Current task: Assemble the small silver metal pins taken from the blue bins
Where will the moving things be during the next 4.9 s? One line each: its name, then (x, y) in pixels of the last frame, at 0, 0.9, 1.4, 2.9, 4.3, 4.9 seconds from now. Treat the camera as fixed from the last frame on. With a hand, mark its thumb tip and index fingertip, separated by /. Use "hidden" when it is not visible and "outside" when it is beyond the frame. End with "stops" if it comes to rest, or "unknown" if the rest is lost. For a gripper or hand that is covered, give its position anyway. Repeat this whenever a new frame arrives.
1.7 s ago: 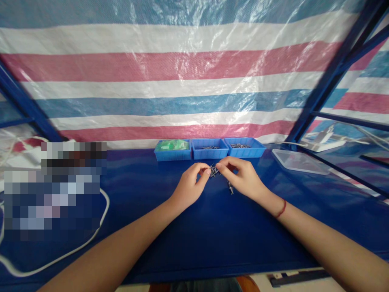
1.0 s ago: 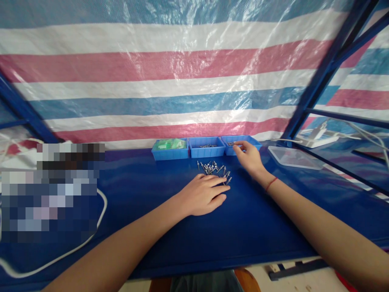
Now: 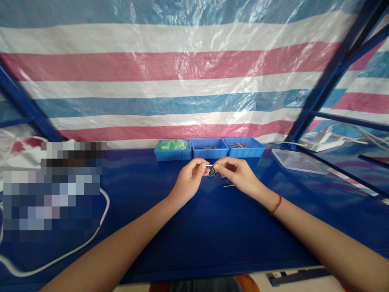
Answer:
small silver metal pin: (210, 165) (212, 167) (241, 141) hidden hidden hidden
small silver metal pin: hidden hidden hidden (210, 168) (236, 147) hidden
left hand: (207, 164)/(209, 166) (212, 171)/(211, 170) (218, 180)/(221, 175) (209, 171)/(210, 170) (220, 178)/(222, 175) (211, 167)/(213, 170)
right hand: (215, 167)/(214, 168) (215, 168)/(213, 168) (241, 143)/(238, 149) (212, 173)/(209, 174) (237, 150)/(234, 148) (220, 166)/(217, 164)

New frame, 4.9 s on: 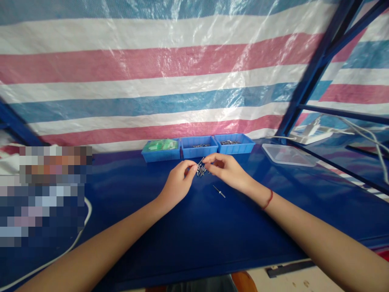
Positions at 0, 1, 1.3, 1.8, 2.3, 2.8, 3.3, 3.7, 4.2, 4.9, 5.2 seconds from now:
small silver metal pin: (200, 163) (198, 167) (230, 139) hidden hidden hidden hidden hidden hidden hidden hidden
small silver metal pin: (219, 192) (219, 192) (198, 183) (196, 171) (199, 166) (197, 170) (227, 140) hidden hidden hidden hidden
small silver metal pin: hidden hidden hidden hidden hidden hidden hidden (196, 176) (199, 170) (197, 165) (199, 166)
left hand: (197, 167)/(199, 169) (196, 170)/(196, 167) (199, 182)/(199, 177) (194, 172)/(196, 171) (198, 173)/(199, 171) (196, 171)/(195, 170) (192, 171)/(199, 167) (193, 173)/(194, 177) (197, 171)/(197, 166) (193, 168)/(194, 167) (194, 168)/(195, 167)
right hand: (205, 165)/(202, 164) (200, 171)/(199, 176) (230, 143)/(229, 149) (204, 165)/(203, 164) (200, 168)/(199, 168) (199, 173)/(197, 175) (226, 143)/(226, 150) (219, 148)/(219, 157) (199, 172)/(196, 172) (200, 167)/(200, 168) (201, 165)/(205, 174)

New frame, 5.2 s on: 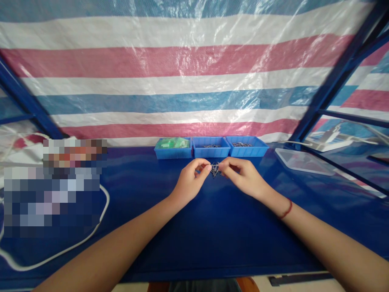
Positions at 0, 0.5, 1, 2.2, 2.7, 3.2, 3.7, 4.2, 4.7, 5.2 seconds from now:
small silver metal pin: hidden hidden hidden (211, 169) (214, 166) (244, 145) hidden hidden hidden hidden
small silver metal pin: hidden hidden hidden hidden hidden hidden (216, 172) (209, 167) (210, 168) (211, 164)
small silver metal pin: hidden hidden hidden hidden hidden hidden hidden hidden (219, 187) (225, 195)
left hand: (210, 167)/(210, 166) (219, 184)/(223, 179) (209, 176)/(212, 173) (210, 169)/(212, 168) (210, 169)/(212, 169) (211, 182)/(216, 178) (213, 175)/(216, 175) (208, 169)/(209, 162) (207, 167)/(209, 167) (207, 166)/(208, 167)
right hand: (219, 165)/(221, 174) (245, 142)/(243, 147) (225, 159)/(223, 155) (212, 174)/(209, 174) (217, 169)/(218, 173) (247, 144)/(246, 144) (216, 167)/(216, 173) (213, 171)/(208, 168) (210, 175)/(211, 170) (215, 167)/(216, 166)

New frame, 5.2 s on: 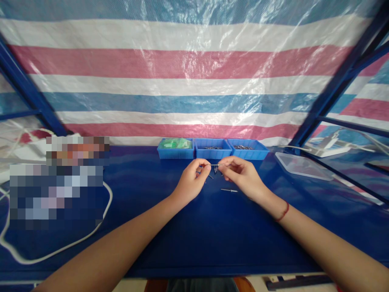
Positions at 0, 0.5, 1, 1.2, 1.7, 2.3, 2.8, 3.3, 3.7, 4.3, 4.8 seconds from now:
small silver metal pin: (214, 165) (226, 153) hidden hidden hidden hidden hidden hidden hidden hidden hidden
small silver metal pin: (229, 191) (229, 191) (230, 196) (218, 173) (215, 170) (214, 170) (218, 166) (248, 148) hidden hidden hidden
small silver metal pin: hidden hidden hidden hidden hidden hidden hidden (210, 174) (208, 173) (214, 168) (213, 166)
left hand: (210, 167)/(211, 168) (214, 171)/(216, 167) (228, 194)/(227, 196) (216, 175)/(218, 175) (215, 171)/(213, 171) (212, 169)/(210, 170) (212, 169)/(212, 167) (208, 178)/(205, 179) (205, 174)/(209, 168) (213, 170)/(213, 166) (209, 166)/(210, 165)
right hand: (218, 167)/(219, 166) (230, 154)/(232, 162) (245, 147)/(242, 148) (220, 165)/(219, 172) (216, 173)/(213, 173) (215, 173)/(213, 179) (223, 166)/(224, 172) (251, 149)/(249, 148) (222, 165)/(220, 162) (216, 171)/(210, 171) (216, 170)/(213, 170)

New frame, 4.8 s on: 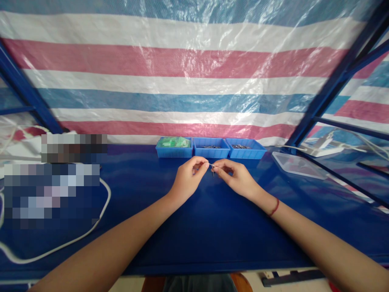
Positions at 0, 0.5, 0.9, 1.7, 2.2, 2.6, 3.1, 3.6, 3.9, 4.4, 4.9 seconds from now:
small silver metal pin: (211, 165) (223, 149) (249, 145) hidden hidden hidden hidden hidden hidden hidden hidden
small silver metal pin: hidden hidden hidden (211, 171) (212, 167) (212, 164) (213, 165) (243, 147) hidden hidden hidden
small silver metal pin: hidden hidden hidden hidden hidden hidden hidden hidden (207, 174) (211, 167) (212, 166)
left hand: (208, 164)/(209, 164) (208, 166)/(208, 160) (217, 182)/(220, 179) (210, 171)/(213, 164) (211, 168)/(210, 167) (208, 166)/(208, 166) (209, 167)/(209, 167) (207, 173)/(208, 173) (202, 171)/(207, 172) (211, 170)/(210, 160) (210, 166)/(209, 166)
right hand: (214, 169)/(212, 169) (228, 153)/(226, 158) (249, 144)/(248, 146) (213, 175)/(209, 177) (213, 171)/(209, 174) (216, 166)/(215, 167) (218, 166)/(218, 170) (247, 145)/(245, 147) (227, 157)/(224, 156) (214, 169)/(211, 170) (214, 169)/(210, 171)

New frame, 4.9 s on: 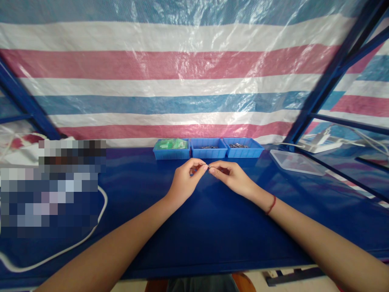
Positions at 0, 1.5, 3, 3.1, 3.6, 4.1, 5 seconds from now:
small silver metal pin: hidden (202, 179) (210, 164) (212, 164) (214, 166) (244, 146) hidden
left hand: (206, 167)/(206, 166) (204, 176)/(202, 179) (206, 166)/(205, 166) (206, 167)/(205, 167) (209, 170)/(210, 168) (213, 182)/(220, 174) (203, 173)/(210, 169)
right hand: (210, 170)/(207, 172) (218, 166)/(216, 168) (211, 168)/(210, 169) (213, 167)/(211, 167) (219, 167)/(218, 170) (243, 147)/(248, 143) (214, 172)/(211, 171)

